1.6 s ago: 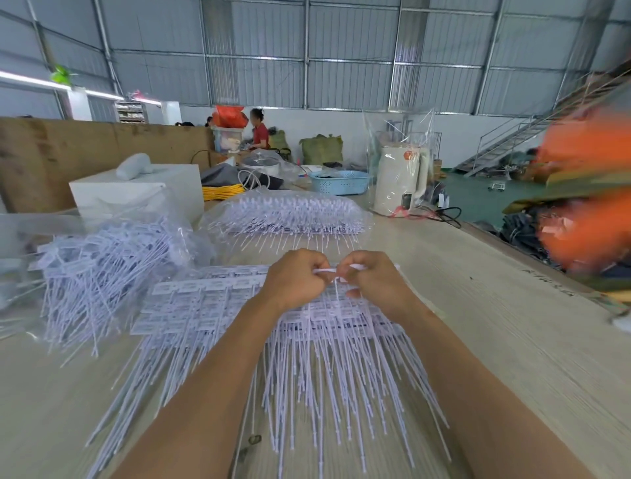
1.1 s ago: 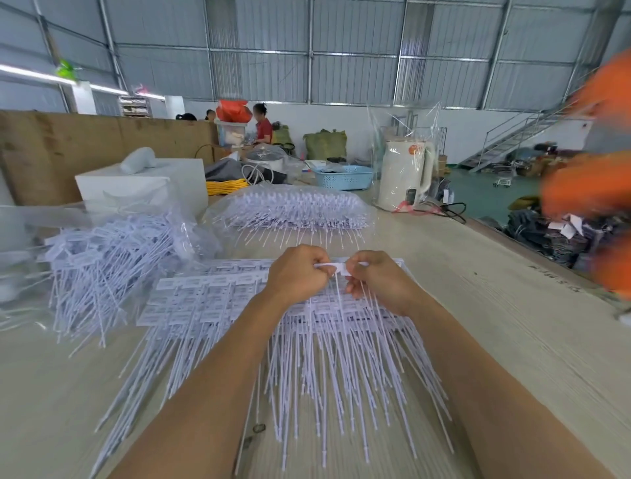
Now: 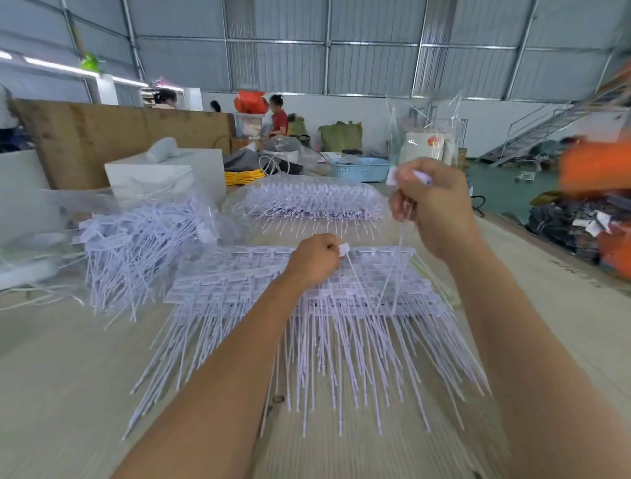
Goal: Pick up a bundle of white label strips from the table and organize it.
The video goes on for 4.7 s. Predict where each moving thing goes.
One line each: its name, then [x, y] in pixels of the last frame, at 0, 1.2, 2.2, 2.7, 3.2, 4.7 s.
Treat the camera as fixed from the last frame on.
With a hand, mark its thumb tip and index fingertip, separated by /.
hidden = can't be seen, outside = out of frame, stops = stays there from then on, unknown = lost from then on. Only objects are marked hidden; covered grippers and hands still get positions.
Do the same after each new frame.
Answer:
bundle of white label strips: [404, 215] [362, 262] [340, 262] [342, 256] [355, 255] [336, 259]
left hand: [334, 249]/[339, 259] [349, 262]/[343, 259] [335, 257]/[323, 261] [336, 239]/[335, 253] [332, 255]/[346, 256] [334, 240]/[332, 258]
right hand: [397, 173]/[393, 178] [370, 231]/[369, 242] [340, 255]/[339, 254] [352, 241]/[348, 236] [358, 234]/[360, 238] [348, 253]/[345, 246]

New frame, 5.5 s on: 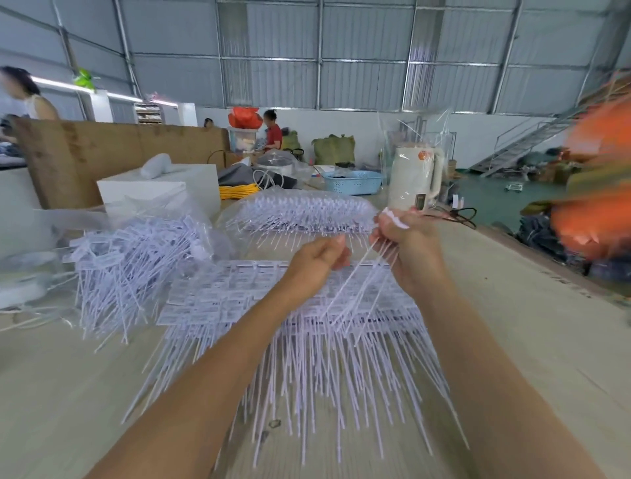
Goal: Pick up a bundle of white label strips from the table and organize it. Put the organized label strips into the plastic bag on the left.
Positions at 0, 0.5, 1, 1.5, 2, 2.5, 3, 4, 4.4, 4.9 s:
bundle of white label strips: [377, 251] [365, 256] [353, 220] [175, 251] [133, 293] hidden hidden hidden hidden hidden
bundle of white label strips: hidden hidden hidden hidden hidden hidden [320, 303] [339, 286] [329, 279] [340, 277]
left hand: [344, 233]/[353, 255] [372, 275]/[366, 281] [356, 227]/[359, 249] [159, 274]/[175, 279] [136, 251]/[134, 254] [170, 253]/[165, 245] [308, 316]/[296, 307] [339, 270]/[332, 274] [329, 257]/[329, 272] [323, 255]/[327, 271]
right hand: [377, 220]/[377, 218] [370, 224]/[370, 227] [347, 178]/[350, 178] [161, 234]/[169, 203] [152, 267]/[140, 265] [223, 272]/[214, 271] [349, 292]/[341, 290] [344, 266]/[346, 272] [337, 261]/[339, 270] [361, 242]/[358, 254]

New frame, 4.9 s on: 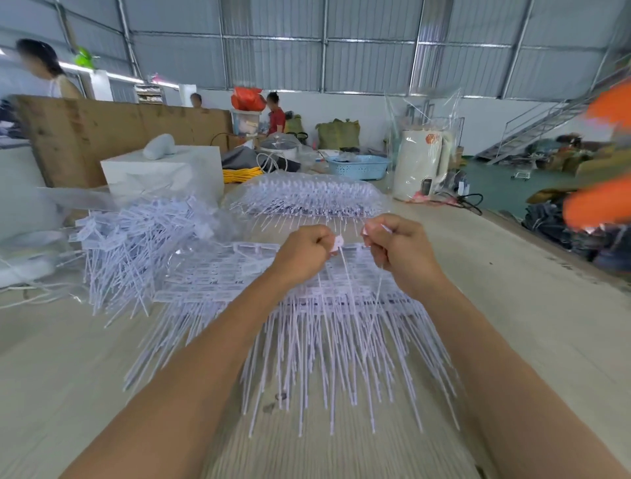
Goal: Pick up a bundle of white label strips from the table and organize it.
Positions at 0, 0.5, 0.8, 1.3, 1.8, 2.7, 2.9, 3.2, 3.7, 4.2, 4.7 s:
bundle of white label strips: [345, 259] [317, 256] [309, 259] [306, 262] [304, 241] [321, 262] [316, 262] [318, 262] [314, 262] [331, 255] [326, 269]
left hand: [328, 237]/[332, 253] [303, 242]/[313, 228] [303, 241]/[296, 262] [302, 241]/[293, 264] [290, 248]/[286, 259] [329, 265]/[318, 215] [328, 262]/[313, 219] [314, 247]/[305, 260] [313, 239]/[296, 259] [320, 234]/[308, 250] [296, 254]/[314, 258]
right hand: [367, 224]/[364, 235] [315, 238]/[316, 240] [314, 243]/[308, 242] [316, 244]/[317, 253] [306, 193]/[305, 210] [311, 245]/[309, 252] [317, 244]/[316, 250] [321, 242]/[317, 242] [320, 249]/[319, 246] [358, 226]/[355, 222] [330, 243]/[328, 242]

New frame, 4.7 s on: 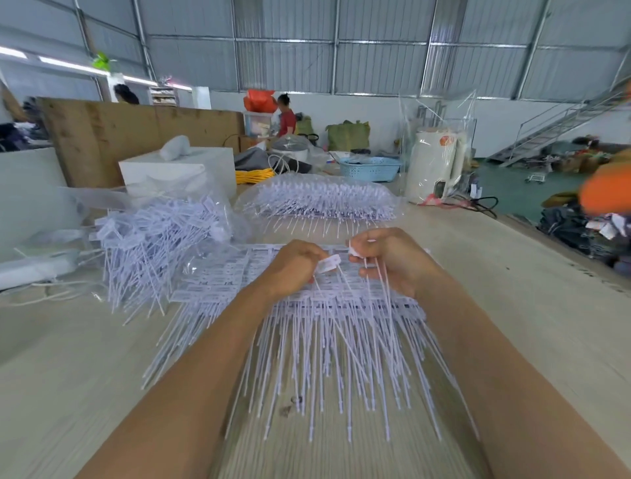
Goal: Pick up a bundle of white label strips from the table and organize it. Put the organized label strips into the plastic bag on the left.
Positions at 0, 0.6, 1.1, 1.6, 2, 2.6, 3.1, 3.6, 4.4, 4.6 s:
bundle of white label strips: [343, 272] [341, 262] [335, 259] [328, 261] [446, 246] [342, 244] [375, 200] [314, 233] [158, 271] hidden
left hand: [312, 256]/[330, 260] [335, 238]/[334, 254] [336, 233]/[335, 254] [336, 231]/[331, 245] [308, 207]/[315, 225] [326, 221]/[339, 219] [369, 214]/[378, 236] [295, 242]/[305, 251] [146, 239]/[151, 235] [169, 236]/[165, 229]
right hand: [347, 245]/[346, 244] [343, 241]/[344, 244] [342, 246]/[341, 245] [345, 246]/[342, 239] [459, 191]/[462, 186] [336, 218]/[334, 221] [371, 157]/[369, 155] [317, 190]/[315, 192] [157, 261]/[150, 259] [185, 261]/[175, 261]

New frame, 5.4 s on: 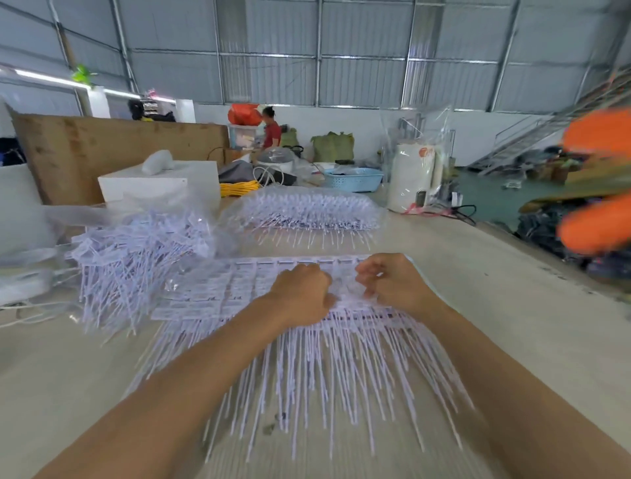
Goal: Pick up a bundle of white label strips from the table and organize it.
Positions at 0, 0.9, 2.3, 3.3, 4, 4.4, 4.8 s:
bundle of white label strips: hidden hidden [353, 269] [374, 258] [371, 257] [365, 264] [361, 256]
left hand: [335, 295]/[325, 286] [314, 260]/[290, 258] [359, 243]/[343, 255] [375, 239]/[372, 247] [367, 259]/[368, 255] [370, 260]/[377, 253] [371, 250]/[360, 260]
right hand: [365, 280]/[359, 277] [388, 288]/[382, 295] [372, 256]/[372, 252] [376, 240]/[376, 246] [380, 222]/[383, 226] [360, 241]/[365, 240] [367, 237]/[366, 245]

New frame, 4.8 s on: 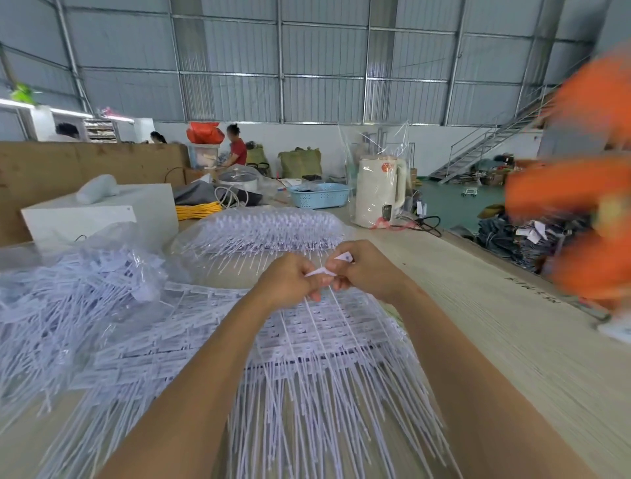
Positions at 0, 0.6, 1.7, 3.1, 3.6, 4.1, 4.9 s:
bundle of white label strips: [323, 284] [324, 279] [300, 290] [297, 278] [299, 288] [297, 283] [302, 272]
left hand: [333, 276]/[323, 289] [322, 259]/[314, 282] [305, 283]/[298, 285] [286, 258]/[291, 269] [290, 278]/[287, 259] [292, 276]/[285, 287] [281, 272]/[291, 251]
right hand: [329, 263]/[328, 272] [324, 258]/[326, 265] [299, 266]/[298, 271] [369, 220]/[367, 216] [285, 270]/[287, 273] [291, 271]/[288, 266] [297, 259]/[297, 255]

